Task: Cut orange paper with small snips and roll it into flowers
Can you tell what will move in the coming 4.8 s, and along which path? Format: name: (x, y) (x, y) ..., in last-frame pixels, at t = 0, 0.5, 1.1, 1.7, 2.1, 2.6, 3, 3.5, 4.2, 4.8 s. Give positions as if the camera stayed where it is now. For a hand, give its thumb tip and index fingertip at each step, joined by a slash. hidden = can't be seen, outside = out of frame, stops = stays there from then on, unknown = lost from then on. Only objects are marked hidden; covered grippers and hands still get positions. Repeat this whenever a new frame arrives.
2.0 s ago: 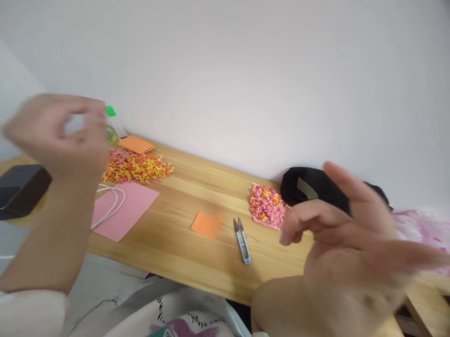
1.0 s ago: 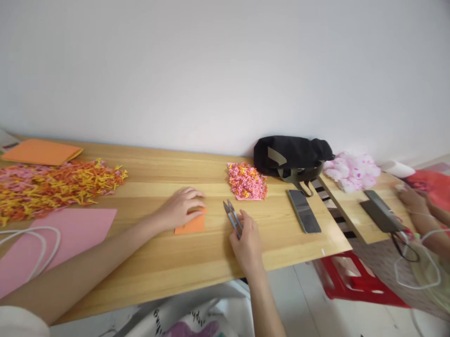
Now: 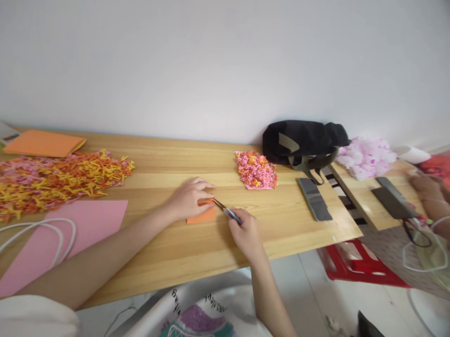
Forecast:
light blue thread snips: (229, 213) (231, 187) (225, 189) (226, 188) (226, 187) (212, 190) stops
small orange paper piece: (207, 201) (208, 194) (211, 201) (213, 192) (206, 182) stops
left hand: (210, 203)/(214, 201) (210, 194)/(211, 198) (211, 195)/(215, 198) (209, 188)/(210, 192) (206, 181)/(203, 189) stops
right hand: (233, 221)/(222, 216) (221, 191)/(225, 198) (214, 192)/(218, 192) (216, 193)/(218, 194) (220, 189)/(218, 196) (217, 192)/(208, 201) (215, 194)/(211, 206) stops

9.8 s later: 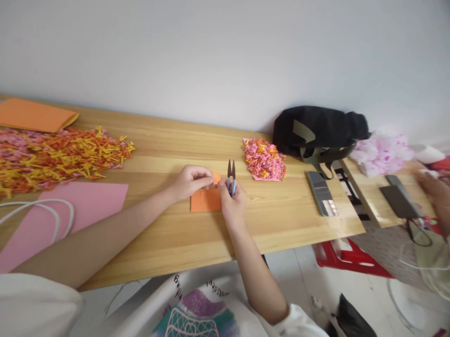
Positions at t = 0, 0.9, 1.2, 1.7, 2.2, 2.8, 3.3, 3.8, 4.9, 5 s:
light blue thread snips: (231, 179) (237, 183) (238, 197) stops
right hand: (221, 181)/(219, 187) (239, 192)/(236, 185) (262, 198)/(268, 189) (311, 189)/(331, 184) (310, 189)/(330, 185) (310, 188)/(328, 185) (310, 188)/(328, 184) (319, 199)/(329, 196) (334, 211)/(326, 203) (335, 211)/(325, 203)

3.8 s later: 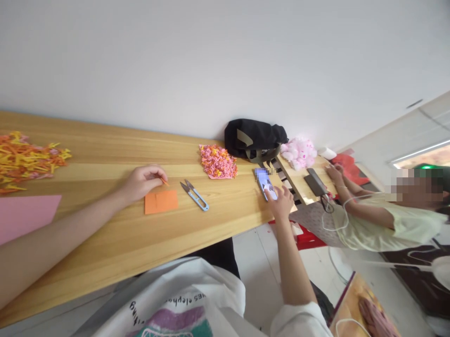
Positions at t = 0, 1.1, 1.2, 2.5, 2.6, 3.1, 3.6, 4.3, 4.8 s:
right hand: (265, 190)/(272, 187) (275, 198)/(270, 193) (276, 198)/(270, 193) (271, 190)/(269, 185) (272, 190)/(271, 184) (277, 192)/(276, 187) stops

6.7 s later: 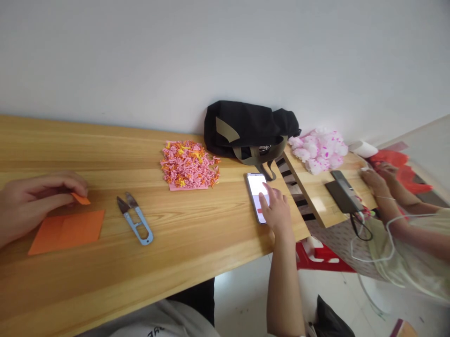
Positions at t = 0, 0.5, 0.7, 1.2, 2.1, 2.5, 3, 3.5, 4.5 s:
light blue thread snips: (136, 219) (136, 219) (136, 219) (136, 219) (136, 219) (136, 219) (136, 219) (134, 213) (142, 207)
small orange paper piece: (82, 198) (81, 198) (81, 199) (81, 199) (80, 199) (81, 198) (74, 199) (72, 196) (83, 195)
left hand: (81, 187)/(78, 198) (80, 189)/(81, 199) (79, 188)/(80, 198) (81, 190)/(80, 200) (73, 191)/(79, 199) (78, 192)/(79, 199) (75, 197)/(76, 202) (69, 199)/(76, 195) (73, 196)/(86, 188)
right hand: (260, 194)/(261, 184) (251, 198)/(267, 183) (251, 199)/(263, 184) (250, 195)/(264, 182) (262, 204)/(267, 192) (262, 203)/(269, 191) (269, 201)/(269, 192) (135, 217)/(145, 211) (145, 212)/(146, 212)

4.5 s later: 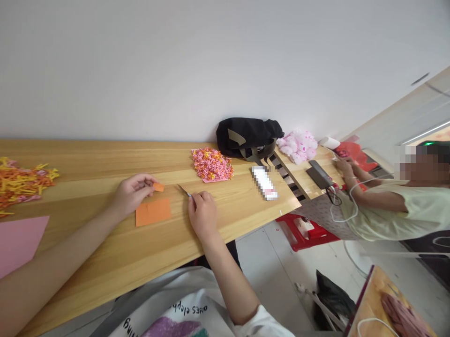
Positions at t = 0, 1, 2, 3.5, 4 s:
light blue thread snips: (188, 196) (189, 196) (189, 196) (183, 183) (184, 183)
small orange paper piece: (157, 187) (159, 188) (159, 188) (171, 190) (172, 188)
left hand: (155, 187)/(156, 184) (158, 187)/(155, 184) (159, 187)/(158, 184) (175, 190)/(168, 184) (173, 190)/(167, 198)
right hand: (191, 199)/(189, 201) (193, 201)/(189, 198) (193, 200)/(189, 199) (171, 189)/(182, 195) (173, 188)/(182, 196)

